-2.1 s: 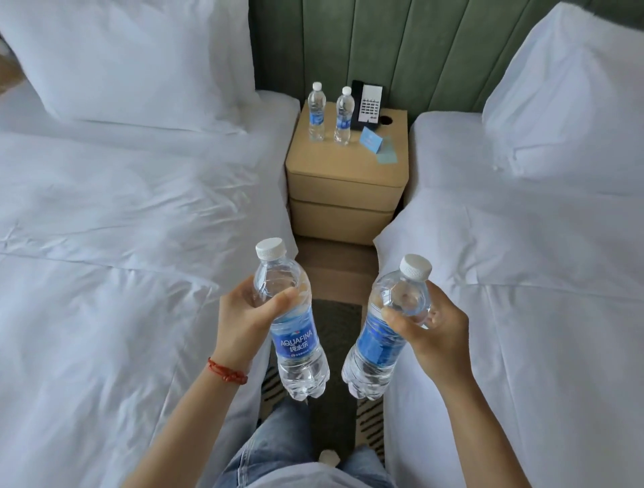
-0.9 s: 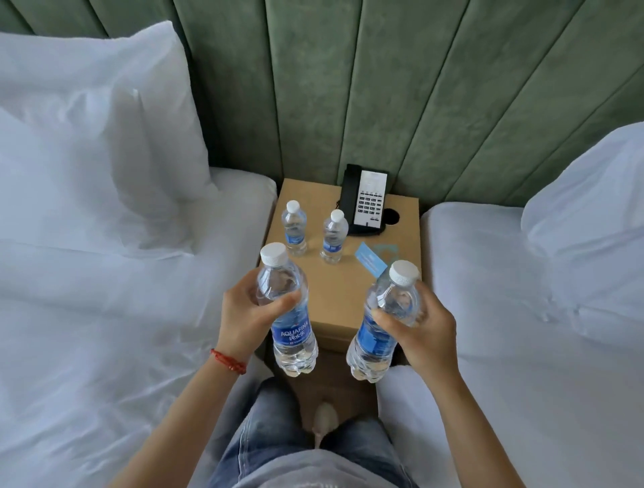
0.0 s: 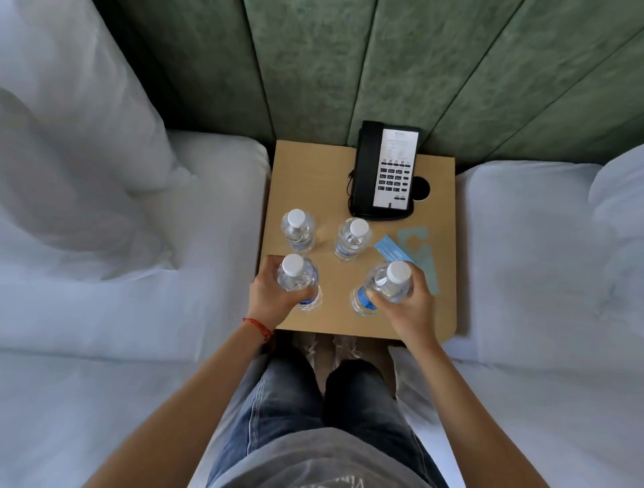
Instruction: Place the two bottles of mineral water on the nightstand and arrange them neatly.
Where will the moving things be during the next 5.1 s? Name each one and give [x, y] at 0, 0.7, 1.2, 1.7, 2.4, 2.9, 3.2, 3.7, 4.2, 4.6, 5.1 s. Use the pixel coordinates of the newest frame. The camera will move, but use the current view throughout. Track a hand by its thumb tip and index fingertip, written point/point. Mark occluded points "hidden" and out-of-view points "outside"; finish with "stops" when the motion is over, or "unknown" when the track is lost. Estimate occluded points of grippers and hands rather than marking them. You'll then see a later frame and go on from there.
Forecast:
clear water bottle with blue label: [382, 287] [369, 287] [368, 284] [367, 289] stops
clear water bottle with blue label: [299, 229] [299, 229] [299, 229] [299, 229] [299, 229] [299, 230] [299, 228] [300, 195] [307, 164] [311, 150] [311, 143]
clear water bottle with blue label: [352, 238] [352, 238] [352, 238] [352, 238] [352, 238] [352, 238] [351, 234] [341, 203] [338, 165] [341, 148] [341, 141]
left hand: [318, 289]/[291, 264] [317, 300]/[295, 272] [323, 296]/[299, 270] [324, 300]/[301, 270] [299, 230]/[280, 209] [305, 229]/[295, 208] [304, 223]/[295, 204] [304, 187]/[294, 169] [310, 155]/[301, 137] [314, 138]/[307, 122] [317, 131]/[309, 115]
right hand: [365, 292]/[391, 265] [354, 296]/[377, 272] [351, 296]/[375, 269] [349, 300]/[372, 270] [356, 237]/[372, 212] [349, 238]/[356, 219] [345, 231]/[354, 213] [336, 196]/[345, 181] [333, 157]/[340, 141] [337, 138]/[342, 122] [338, 129]/[344, 113]

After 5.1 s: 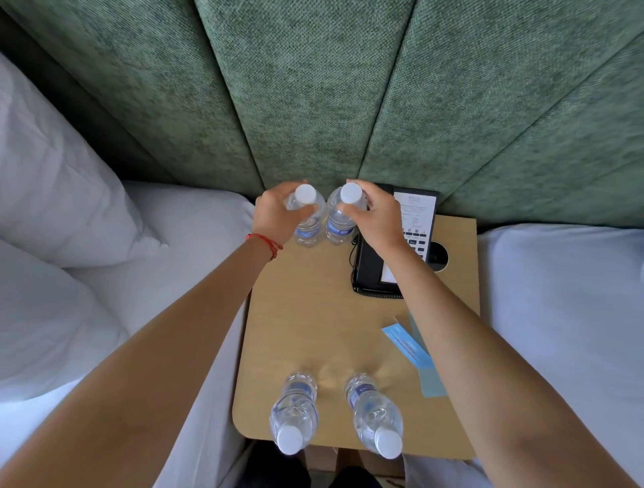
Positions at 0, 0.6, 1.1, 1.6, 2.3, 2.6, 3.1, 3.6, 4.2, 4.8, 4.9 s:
clear water bottle with blue label: [295, 412] [295, 412] [295, 412] [295, 412] [295, 412] [295, 412] [295, 412] [295, 412] [295, 410] [293, 386] [292, 371]
clear water bottle with blue label: [375, 415] [375, 415] [375, 415] [375, 415] [375, 415] [375, 415] [375, 415] [375, 415] [373, 413] [366, 388] [363, 374]
left hand: [314, 207]/[304, 185] [307, 198]/[305, 181] [308, 199]/[302, 183] [304, 202]/[304, 180] [306, 202]/[297, 183] [304, 202]/[297, 180] [289, 234]/[280, 214] [283, 353]/[287, 336] [302, 450]/[293, 407] [298, 405]/[287, 371] [298, 388]/[289, 355]
right hand: [340, 205]/[348, 184] [337, 198]/[341, 183] [334, 201]/[343, 183] [334, 203]/[338, 180] [335, 206]/[345, 181] [335, 207]/[344, 182] [346, 227]/[357, 206] [356, 357]/[358, 332] [371, 453]/[383, 414] [360, 407]/[370, 377] [356, 391]/[367, 362]

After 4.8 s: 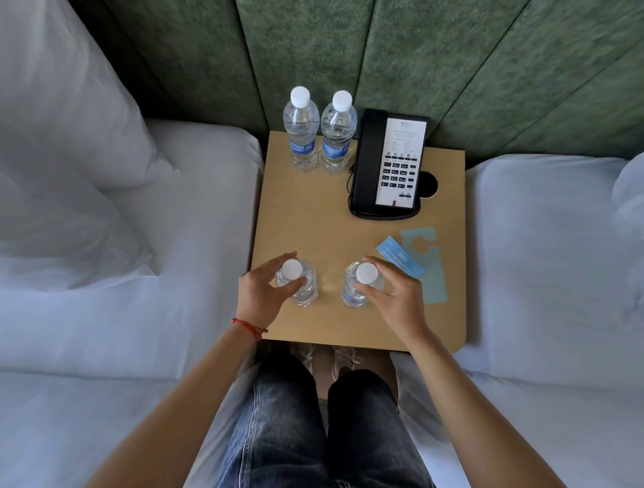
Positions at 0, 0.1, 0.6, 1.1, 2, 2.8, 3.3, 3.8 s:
clear water bottle with blue label: [298, 281] [297, 269] [293, 200] [296, 164] [297, 163] [295, 163] [295, 163] [300, 163]
clear water bottle with blue label: [361, 283] [359, 271] [344, 199] [340, 166] stops
left hand: [303, 280]/[293, 255] [303, 268]/[294, 243] [300, 192]/[291, 170] [301, 149]/[293, 131] [299, 150]/[294, 130] [293, 149]/[294, 130] [293, 150]/[296, 130] [301, 149]/[300, 130]
right hand: [355, 282]/[364, 260] [352, 269]/[362, 248] [338, 189]/[349, 169] [334, 152]/[342, 136] [327, 151]/[339, 137] stops

